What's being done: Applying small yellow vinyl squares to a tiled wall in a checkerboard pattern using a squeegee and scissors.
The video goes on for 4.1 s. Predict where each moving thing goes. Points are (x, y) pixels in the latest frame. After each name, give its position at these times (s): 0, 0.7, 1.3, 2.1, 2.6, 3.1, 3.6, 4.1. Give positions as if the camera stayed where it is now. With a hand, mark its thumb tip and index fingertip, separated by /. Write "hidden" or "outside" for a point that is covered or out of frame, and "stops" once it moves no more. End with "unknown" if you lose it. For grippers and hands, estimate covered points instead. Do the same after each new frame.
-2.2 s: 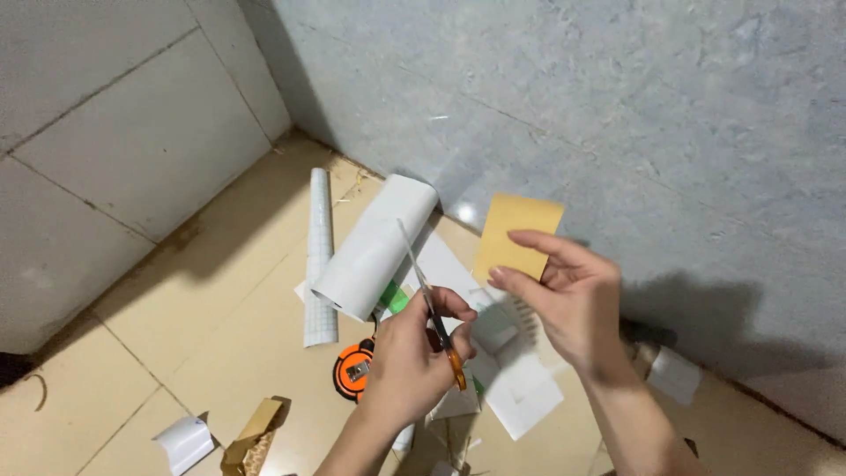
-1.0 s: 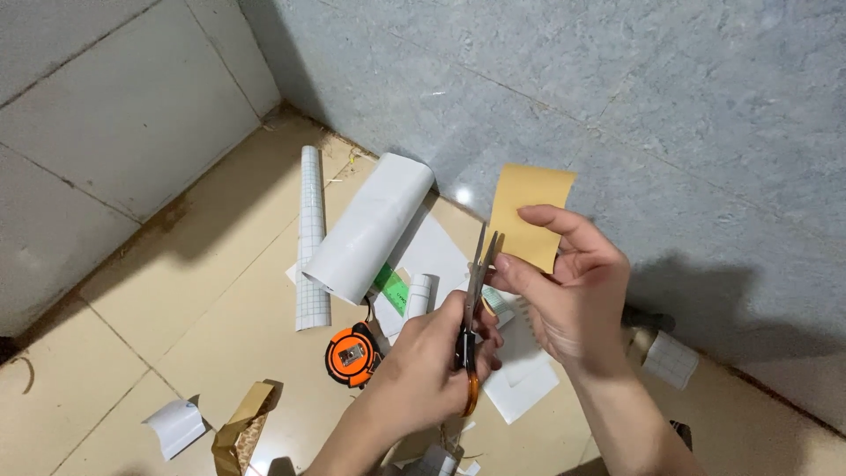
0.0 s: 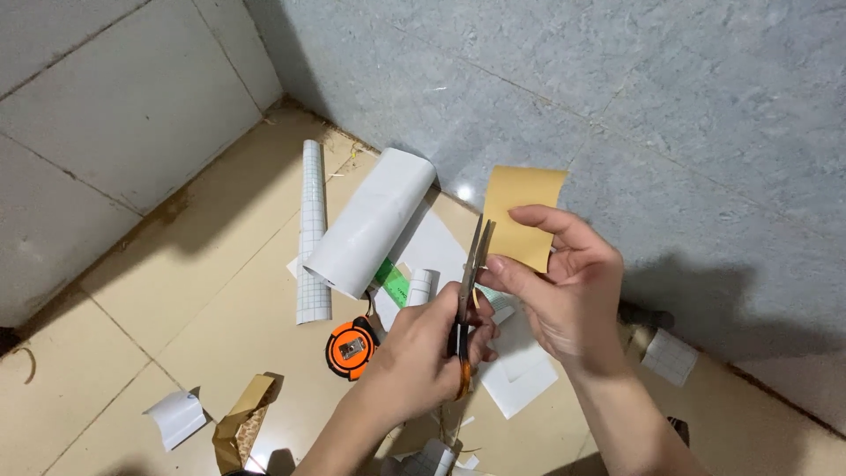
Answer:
orange-handled scissors: (465, 304) (465, 297) (461, 295) (453, 289) (425, 320) (467, 301) (464, 297) (461, 297)
yellow vinyl square: (521, 217) (516, 223) (508, 229) (501, 233) (510, 233) (531, 240) (524, 240) (518, 241)
left hand: (475, 346)/(480, 319) (484, 340)/(480, 310) (488, 338)/(475, 311) (483, 332)/(471, 300) (470, 320)/(456, 281) (504, 345)/(471, 311) (497, 338)/(468, 307) (496, 338)/(464, 309)
right hand: (497, 269)/(513, 215) (491, 277)/(504, 224) (486, 281)/(496, 229) (483, 285)/(487, 235) (498, 271)/(503, 233) (516, 274)/(525, 248) (509, 272)/(517, 248) (505, 273)/(512, 250)

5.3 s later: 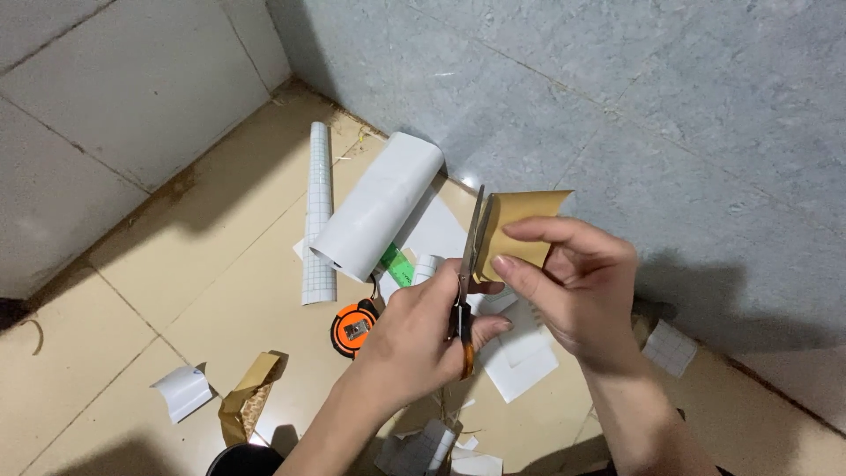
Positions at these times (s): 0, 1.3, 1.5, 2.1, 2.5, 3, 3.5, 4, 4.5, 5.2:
orange-handled scissors: (464, 280) (462, 275) (457, 271) (444, 272) (442, 272) (438, 272) (423, 289) (428, 335) (440, 361) (440, 361)
yellow vinyl square: (520, 235) (510, 237) (502, 238) (475, 237) (473, 236) (470, 239) (486, 225) (494, 222) (458, 228) (497, 309)
left hand: (503, 327)/(481, 278) (503, 320)/(464, 289) (498, 315)/(457, 288) (475, 298)/(453, 293) (472, 297)/(452, 293) (470, 294)/(450, 290) (429, 322)/(410, 283) (407, 336)/(406, 331) (429, 241)/(430, 225) (496, 321)/(497, 285)
right hand: (503, 271)/(511, 233) (499, 257)/(502, 221) (488, 253)/(495, 216) (462, 245)/(470, 218) (461, 246)/(469, 220) (458, 250)/(465, 223) (477, 229)/(486, 198) (498, 217)/(508, 177) (474, 221)/(474, 178) (501, 287)/(514, 248)

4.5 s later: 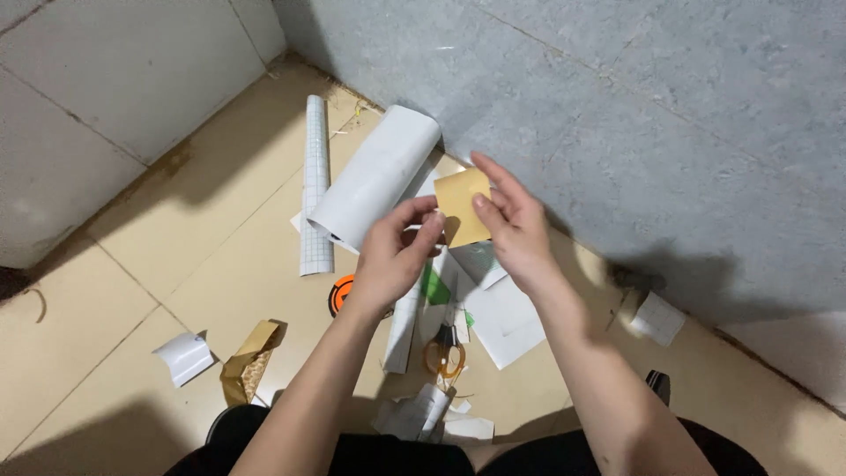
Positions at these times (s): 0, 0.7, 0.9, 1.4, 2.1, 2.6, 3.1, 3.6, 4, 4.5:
yellow vinyl square: (464, 208) (503, 284) (519, 288) (516, 330) (535, 355) (533, 360) (525, 357) (541, 361) (565, 382) (580, 395)
left hand: (436, 220)/(437, 204) (504, 294)/(505, 260) (532, 325)/(532, 284) (520, 330)/(542, 313) (533, 341)/(542, 326) (529, 339)/(525, 330) (525, 340)/(520, 333) (533, 342)/(536, 332) (552, 370)/(547, 366) (565, 377)/(562, 377)
right hand: (480, 201)/(481, 158) (507, 264)/(520, 226) (517, 280)/(525, 238) (517, 304)/(511, 265) (537, 334)/(531, 283) (542, 328)/(525, 281) (533, 320)/(516, 275) (549, 328)/(535, 274) (574, 357)/(572, 298) (586, 372)/(586, 308)

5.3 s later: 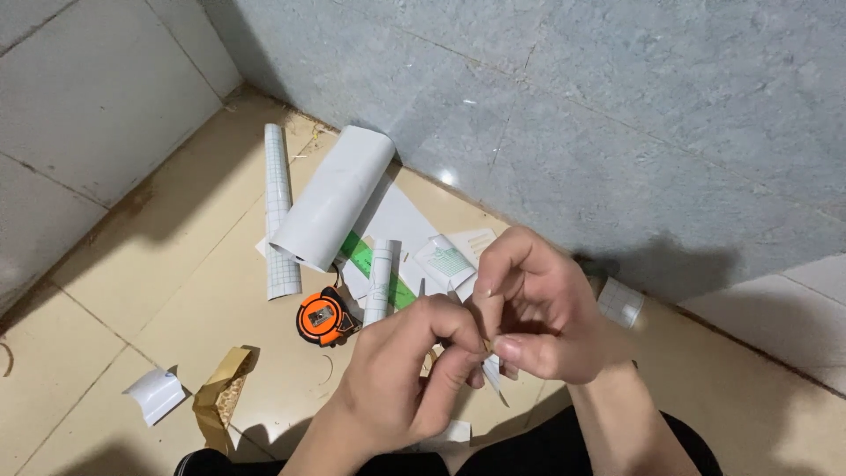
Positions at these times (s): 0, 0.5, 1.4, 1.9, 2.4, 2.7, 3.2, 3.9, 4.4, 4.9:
left hand: (471, 347)/(468, 352) (480, 353)/(477, 345) (483, 356)/(471, 351) (476, 357)/(473, 356) (476, 352)/(479, 355) (478, 354)/(484, 355) (483, 355)/(487, 353) (486, 353)/(484, 347) stops
right hand: (504, 343)/(493, 289) (512, 338)/(504, 284) (507, 348)/(499, 295) (508, 355)/(501, 299) stops

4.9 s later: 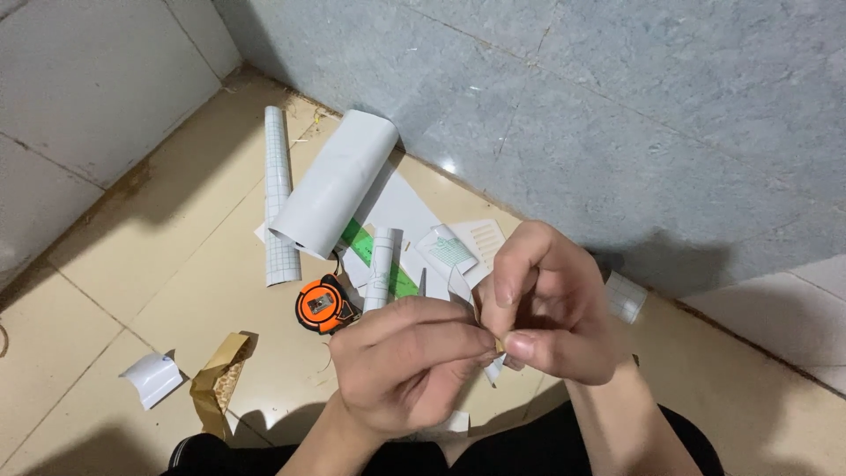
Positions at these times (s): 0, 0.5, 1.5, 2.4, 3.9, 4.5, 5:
yellow vinyl square: (494, 350) (492, 350) (488, 350) (489, 356) (477, 363) (481, 360) (491, 371)
left hand: (485, 342)/(487, 338) (486, 342)/(485, 339) (484, 342)/(481, 336) (483, 340)/(487, 335) (473, 330)/(470, 328) (474, 333)/(479, 326) (489, 355)/(489, 345)
right hand: (515, 344)/(515, 298) (514, 343)/(513, 297) (509, 341)/(500, 299) (515, 341)/(511, 298) (492, 345)/(498, 316) (489, 346)/(507, 322) (506, 359)/(518, 344)

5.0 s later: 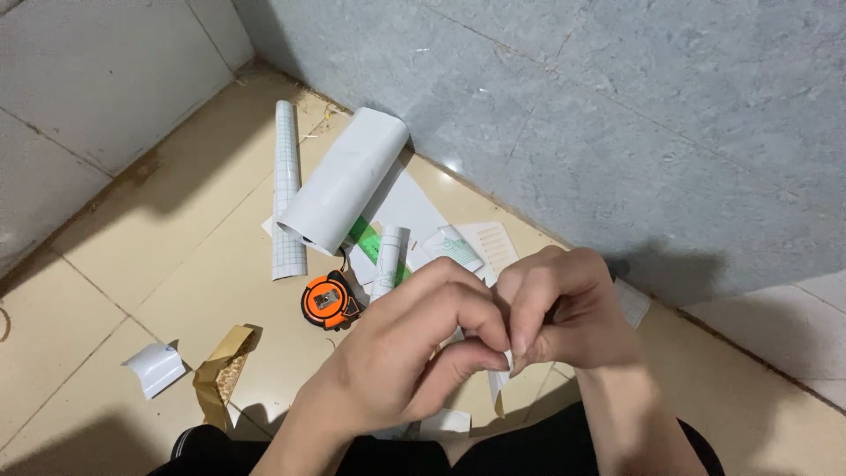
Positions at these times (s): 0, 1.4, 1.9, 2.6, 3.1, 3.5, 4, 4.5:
yellow vinyl square: (500, 372) (501, 383) (500, 385) (500, 384) (497, 382) (489, 381) (501, 371) (479, 344)
left hand: (498, 356)/(499, 346) (498, 370)/(499, 369) (496, 372)/(498, 372) (498, 370)/(500, 369) (490, 369)/(497, 372) (484, 356)/(484, 366) (498, 330)/(487, 333) (474, 306)/(474, 305)
right hand: (515, 360)/(527, 346) (514, 370)/(526, 360) (517, 370)/(528, 360) (518, 372)/(527, 358) (514, 370)/(523, 357) (492, 368)/(512, 350) (511, 351)/(520, 330) (483, 315)/(503, 301)

